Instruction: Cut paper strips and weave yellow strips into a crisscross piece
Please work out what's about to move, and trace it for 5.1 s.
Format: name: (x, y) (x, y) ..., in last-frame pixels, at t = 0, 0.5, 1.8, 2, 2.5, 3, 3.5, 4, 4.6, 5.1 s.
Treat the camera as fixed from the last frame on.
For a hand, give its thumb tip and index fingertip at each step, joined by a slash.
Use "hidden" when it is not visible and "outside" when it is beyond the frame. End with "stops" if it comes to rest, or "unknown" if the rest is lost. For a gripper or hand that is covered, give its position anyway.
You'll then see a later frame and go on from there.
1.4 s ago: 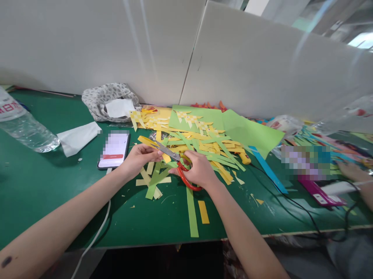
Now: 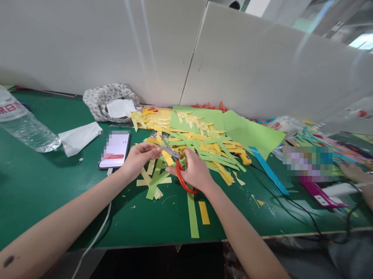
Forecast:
red-handled scissors: (179, 161) (179, 162) (184, 157) (183, 157) (192, 151) (198, 147) (197, 147) (200, 148) (198, 146) (201, 148)
yellow paper strip: (162, 151) (162, 151) (164, 155) (164, 157) (159, 160) (156, 176) (150, 176) stops
yellow paper strip: hidden hidden hidden hidden hidden hidden hidden (163, 143) (188, 155) (179, 157)
left hand: (162, 149)/(159, 150) (163, 150)/(159, 150) (161, 146)/(159, 144) (160, 144)/(158, 146) (158, 147)/(155, 145) (167, 158)/(166, 156) (170, 159)/(173, 148) (161, 145)/(166, 137) (172, 160)/(170, 162) (169, 159)/(164, 158)
right hand: (169, 167)/(181, 159) (168, 168)/(182, 163) (169, 168)/(179, 161) (168, 170)/(178, 161) (178, 157)/(186, 155) (191, 150)/(195, 150) (189, 152)/(195, 152) (190, 147)/(198, 151) (185, 147)/(192, 149) (188, 145)/(186, 148)

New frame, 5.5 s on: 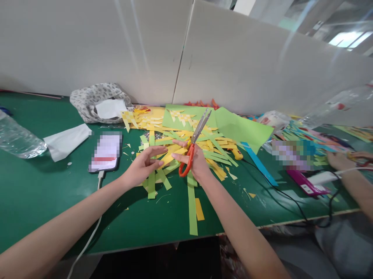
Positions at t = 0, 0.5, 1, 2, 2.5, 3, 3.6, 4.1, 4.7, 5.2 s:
red-handled scissors: (192, 145) (192, 144) (195, 143) (198, 141) (199, 141) (199, 141) (199, 141) (195, 143) (187, 148) (187, 148)
yellow paper strip: (171, 157) (172, 156) (171, 158) (172, 158) (172, 157) (172, 156) (172, 157) (170, 162) (165, 171) (167, 171)
left hand: (164, 161)/(166, 150) (165, 164)/(165, 151) (165, 165)/(165, 152) (163, 171)/(166, 155) (164, 165)/(163, 153) (164, 165)/(163, 153) (165, 165)/(165, 153) (164, 165)/(165, 155) (167, 169)/(166, 169) (167, 172)/(167, 170)
right hand: (172, 153)/(184, 147) (173, 152)/(184, 147) (176, 149)/(186, 147) (180, 146)/(190, 145) (180, 146)/(190, 145) (181, 144)/(191, 145) (180, 145)/(191, 145) (177, 148)/(188, 147) (169, 158)/(179, 152) (169, 156)/(180, 152)

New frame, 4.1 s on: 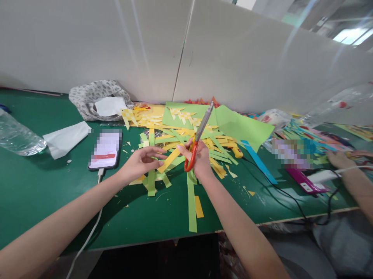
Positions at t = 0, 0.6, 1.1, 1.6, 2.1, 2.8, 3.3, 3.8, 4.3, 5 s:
red-handled scissors: (195, 141) (187, 146) (187, 146) (177, 149) (178, 149) (171, 158) stops
yellow paper strip: (170, 160) (165, 169) (167, 169) (159, 150) (158, 148) (137, 134) (136, 135) (136, 135) (134, 133) (137, 132)
left hand: (164, 163)/(165, 153) (167, 167)/(166, 167) (167, 170)/(167, 168) (161, 154)/(158, 153) (162, 155)/(159, 154) (147, 141)/(144, 142) stops
right hand: (176, 146)/(188, 145) (169, 155)/(179, 150) (169, 154)/(180, 150) (164, 161)/(173, 155) (165, 159)/(173, 154) (162, 165)/(172, 154) (161, 166)/(171, 155) (161, 166)/(171, 157) (160, 166)/(176, 163) (162, 162)/(173, 152)

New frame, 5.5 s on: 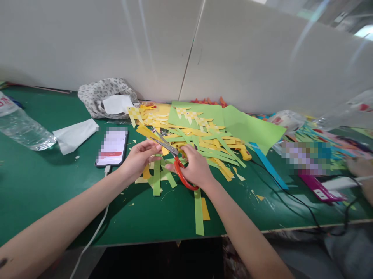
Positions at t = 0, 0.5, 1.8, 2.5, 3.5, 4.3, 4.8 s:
red-handled scissors: (178, 157) (177, 157) (177, 156) (177, 156) (177, 157) (183, 155) (187, 150)
yellow paper strip: (152, 136) (152, 136) (154, 139) (156, 141) (163, 149) (167, 155) (167, 154)
left hand: (162, 146)/(159, 146) (163, 146)/(160, 148) (159, 141)/(154, 144) (160, 143)/(156, 145) (169, 154)/(165, 154) (171, 162)/(166, 158) (169, 157)/(165, 156)
right hand: (168, 164)/(178, 154) (166, 164)/(182, 162) (166, 165)/(182, 163) (167, 164)/(186, 165) (171, 163)/(183, 162) (170, 159)/(188, 162) (170, 164)/(179, 156)

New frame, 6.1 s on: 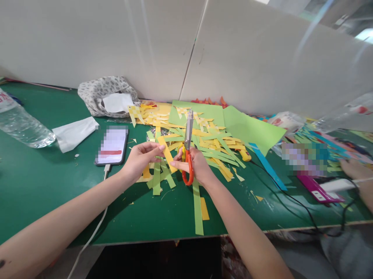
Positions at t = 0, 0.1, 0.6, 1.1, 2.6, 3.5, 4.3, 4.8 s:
red-handled scissors: (188, 149) (188, 149) (188, 148) (188, 148) (177, 159) (178, 158) (183, 153) (184, 153)
yellow paper strip: (167, 154) (167, 154) (167, 153) (167, 153) (159, 145) (160, 145) (164, 151) (165, 151)
right hand: (170, 165)/(180, 157) (170, 165)/(180, 157) (170, 165)/(180, 156) (170, 165)/(180, 156) (167, 165)/(179, 155) (167, 167)/(186, 162) (169, 166)/(178, 158) (170, 167)/(178, 159)

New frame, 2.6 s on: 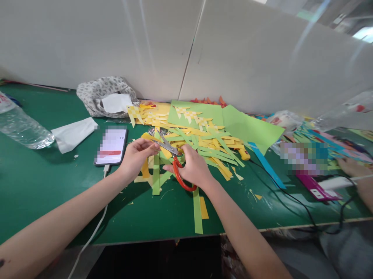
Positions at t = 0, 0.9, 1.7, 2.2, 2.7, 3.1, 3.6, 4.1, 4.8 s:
red-handled scissors: (177, 159) (177, 157) (183, 152) (183, 152) (182, 152) (182, 152) (181, 153) (182, 152) (194, 143)
yellow paper strip: (159, 145) (159, 145) (163, 151) (164, 151) (165, 151) (164, 151) (164, 152) (165, 155) (144, 157)
left hand: (160, 143)/(156, 146) (162, 145)/(158, 146) (166, 150)/(160, 151) (167, 150)/(160, 151) (165, 149)/(159, 149) (163, 145)/(157, 147) (160, 144)/(156, 146) (163, 146)/(159, 148) (154, 142)/(154, 143)
right hand: (167, 165)/(179, 155) (166, 166)/(185, 162) (168, 166)/(177, 158) (169, 167)/(178, 159) (168, 168)/(177, 159) (168, 169)/(177, 159) (169, 172)/(177, 160) (169, 168)/(177, 158) (183, 148)/(192, 148)

